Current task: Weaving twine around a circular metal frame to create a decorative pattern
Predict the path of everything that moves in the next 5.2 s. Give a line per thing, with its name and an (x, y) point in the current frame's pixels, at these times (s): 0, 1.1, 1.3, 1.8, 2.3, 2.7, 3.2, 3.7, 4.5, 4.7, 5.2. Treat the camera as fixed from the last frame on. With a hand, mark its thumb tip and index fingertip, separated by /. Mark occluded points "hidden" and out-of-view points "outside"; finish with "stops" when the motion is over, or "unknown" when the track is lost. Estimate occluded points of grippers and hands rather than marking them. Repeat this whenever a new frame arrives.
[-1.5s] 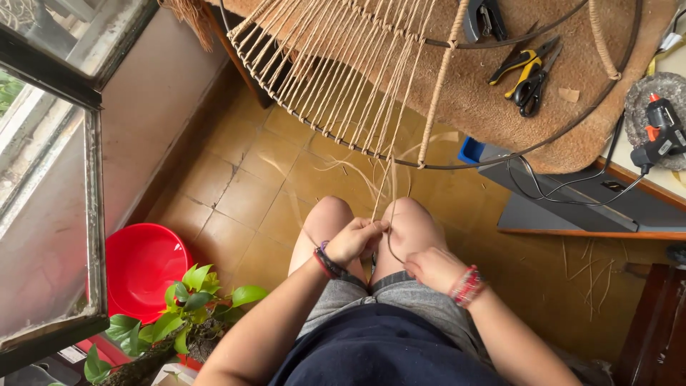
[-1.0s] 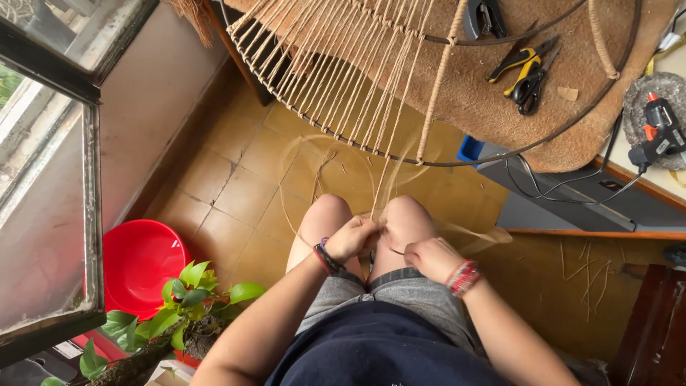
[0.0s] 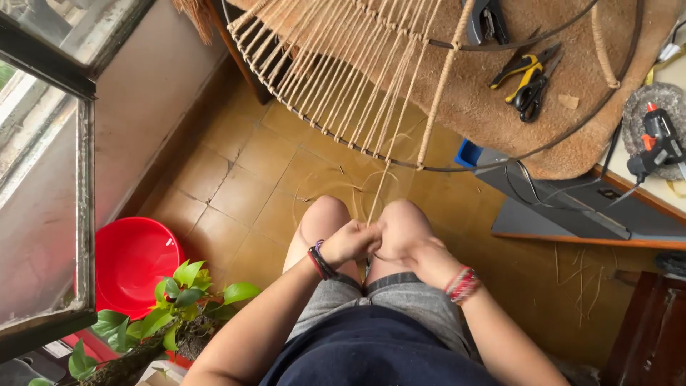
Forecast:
long tan twine strand: (372, 218) (369, 208) (371, 215) (370, 219) (375, 223) (368, 209) (378, 161) (383, 105) (419, 1) (419, 4) (400, 28)
left hand: (383, 224)/(369, 244) (378, 229)/(361, 233) (380, 228)/(366, 235) (372, 229)/(369, 235) (384, 227)/(375, 247) (366, 211)/(370, 230) (375, 154)/(380, 153) (393, 94)/(388, 107) outside outside (386, 5)/(392, 40)
right hand: (406, 246)/(399, 252) (416, 225)/(407, 215) (402, 251)/(403, 256) (402, 255)/(397, 256) (395, 261)/(387, 260) (406, 236)/(399, 232) (392, 228)/(379, 228) (430, 114)/(419, 123) (433, 12)/(421, 7) (440, 49)/(425, 43) (464, 22)/(442, 33)

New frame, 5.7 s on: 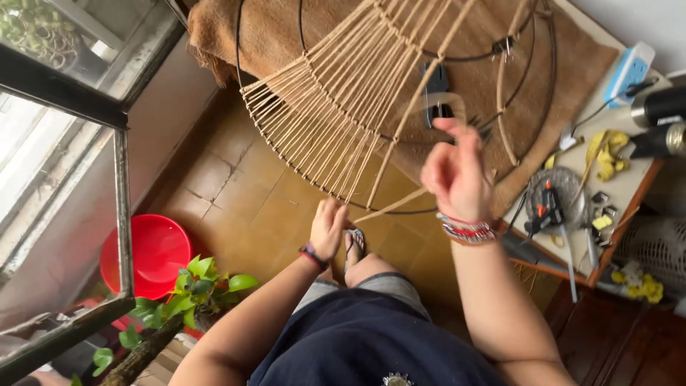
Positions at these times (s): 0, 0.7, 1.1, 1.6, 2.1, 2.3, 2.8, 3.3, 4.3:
long tan twine strand: (388, 208) (376, 225) (366, 203) (355, 202) (352, 223) (388, 214) (381, 208) (378, 189) (353, 219)
left hand: (348, 207)/(348, 214) (346, 216)/(339, 205) (347, 221)/(336, 205) (365, 210)/(354, 211) (352, 203)/(358, 213) (348, 226)/(338, 206) (345, 222)/(336, 204) (357, 211)/(349, 214) (349, 221)/(339, 213)
right hand: (468, 136)/(426, 136) (423, 172)/(406, 177) (404, 164)/(383, 164) (372, 216)/(363, 201) (367, 246)/(360, 244) (427, 174)/(404, 179) (421, 170)/(408, 167) (419, 128)/(407, 129) (385, 193)/(369, 182)

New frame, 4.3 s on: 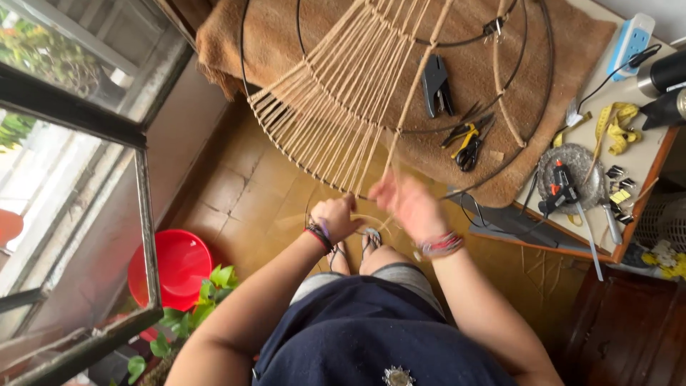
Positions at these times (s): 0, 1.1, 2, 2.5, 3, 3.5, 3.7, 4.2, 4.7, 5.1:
long tan twine strand: (370, 218) (368, 203) (357, 204) (382, 155) (409, 97) (444, 38) (443, 55) (417, 140) (393, 199) (407, 193)
left hand: (365, 221)/(356, 214) (362, 213)/(372, 209) (354, 212)/(362, 185) (385, 182)/(384, 161) (403, 146)/(397, 143) (439, 40)/(435, 49) (444, 40)/(438, 44) (407, 188)/(404, 199) (397, 184)/(398, 183) (391, 196)/(381, 187)
right hand: (399, 189)/(382, 180) (393, 171)/(390, 176) (418, 201)/(404, 199) (387, 135)/(380, 140) (381, 98)/(357, 91) (427, 67)/(410, 7) (442, 78)/(451, 20) (469, 55)/(457, 64) (394, 217)/(400, 226) (441, 157)/(422, 153)

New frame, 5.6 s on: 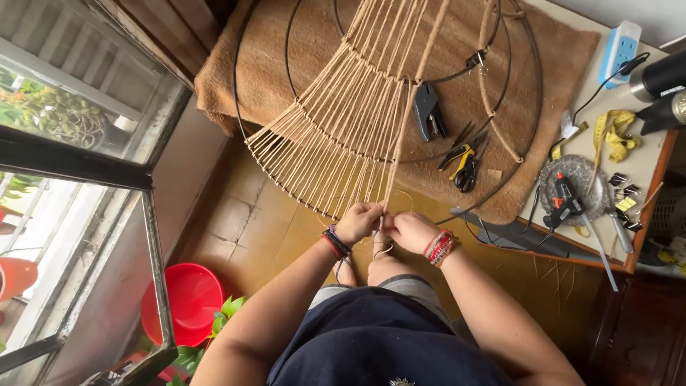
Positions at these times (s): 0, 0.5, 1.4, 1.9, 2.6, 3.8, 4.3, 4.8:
long tan twine strand: (382, 225) (391, 167) (381, 223) (392, 178) (403, 189) (401, 192) (390, 194) (387, 208)
left hand: (384, 203)/(390, 217) (374, 195)/(368, 216) (378, 210)/(372, 216) (370, 207)/(361, 214) (366, 208)/(354, 213) (382, 213)/(367, 225) (383, 209)/(373, 223) (378, 201)/(393, 207)
right hand: (392, 226)/(392, 230) (421, 64)/(405, 73) (396, 208)/(397, 209) (432, 118)/(410, 121) (458, 133)/(437, 135) (426, 148)/(416, 155) (403, 158)/(388, 163) (399, 206)/(396, 221)

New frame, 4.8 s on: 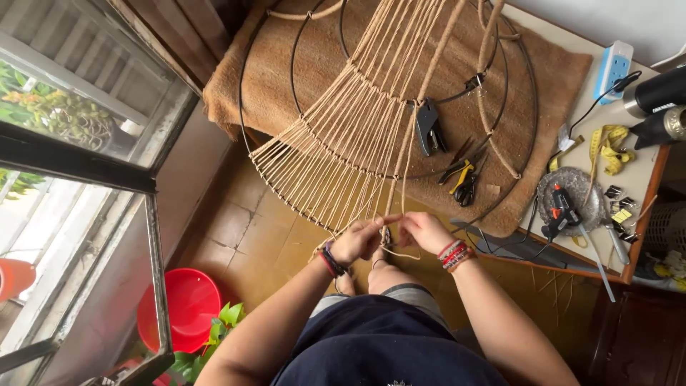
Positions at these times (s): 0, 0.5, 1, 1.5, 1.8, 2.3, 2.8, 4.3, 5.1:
long tan twine strand: (388, 223) (380, 232) (393, 197) (383, 204) (373, 235) (377, 243) (377, 231) (393, 260) (409, 245)
left hand: (379, 216)/(394, 222) (375, 215)/(379, 232) (373, 214)/(366, 226) (360, 220)/(367, 225) (365, 227)/(366, 235) (350, 222)/(365, 223) (371, 231)/(361, 244) (366, 223)/(371, 234) (383, 225)/(384, 215)
right hand: (400, 221)/(397, 236) (388, 236)/(386, 234) (468, 126)/(442, 151) (401, 193)/(420, 178) (390, 225)/(389, 229) (399, 254)/(399, 242) (388, 244)/(379, 222) (408, 232)/(397, 231) (391, 189)/(408, 182)

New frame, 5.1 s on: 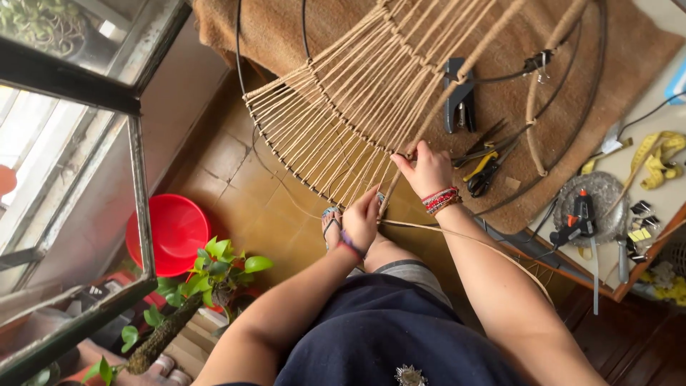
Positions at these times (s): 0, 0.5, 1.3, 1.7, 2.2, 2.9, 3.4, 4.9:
long tan twine strand: (402, 223) (407, 219) (407, 137) (394, 180) (401, 219) (382, 222) (372, 231) (362, 237)
left hand: (377, 199)/(381, 188) (384, 198)/(386, 169) (399, 147)/(396, 150) (380, 221)/(368, 241) (373, 237)/(365, 247) (361, 224)/(353, 215) (370, 227)/(367, 233) (367, 220)/(370, 234)
right hand: (392, 160)/(411, 155) (396, 163)/(406, 152) (413, 136)/(413, 104) (414, 124)/(415, 113) (441, 145)/(432, 156) (412, 188)/(408, 194) (379, 233)/(371, 239) (377, 257)/(375, 266)

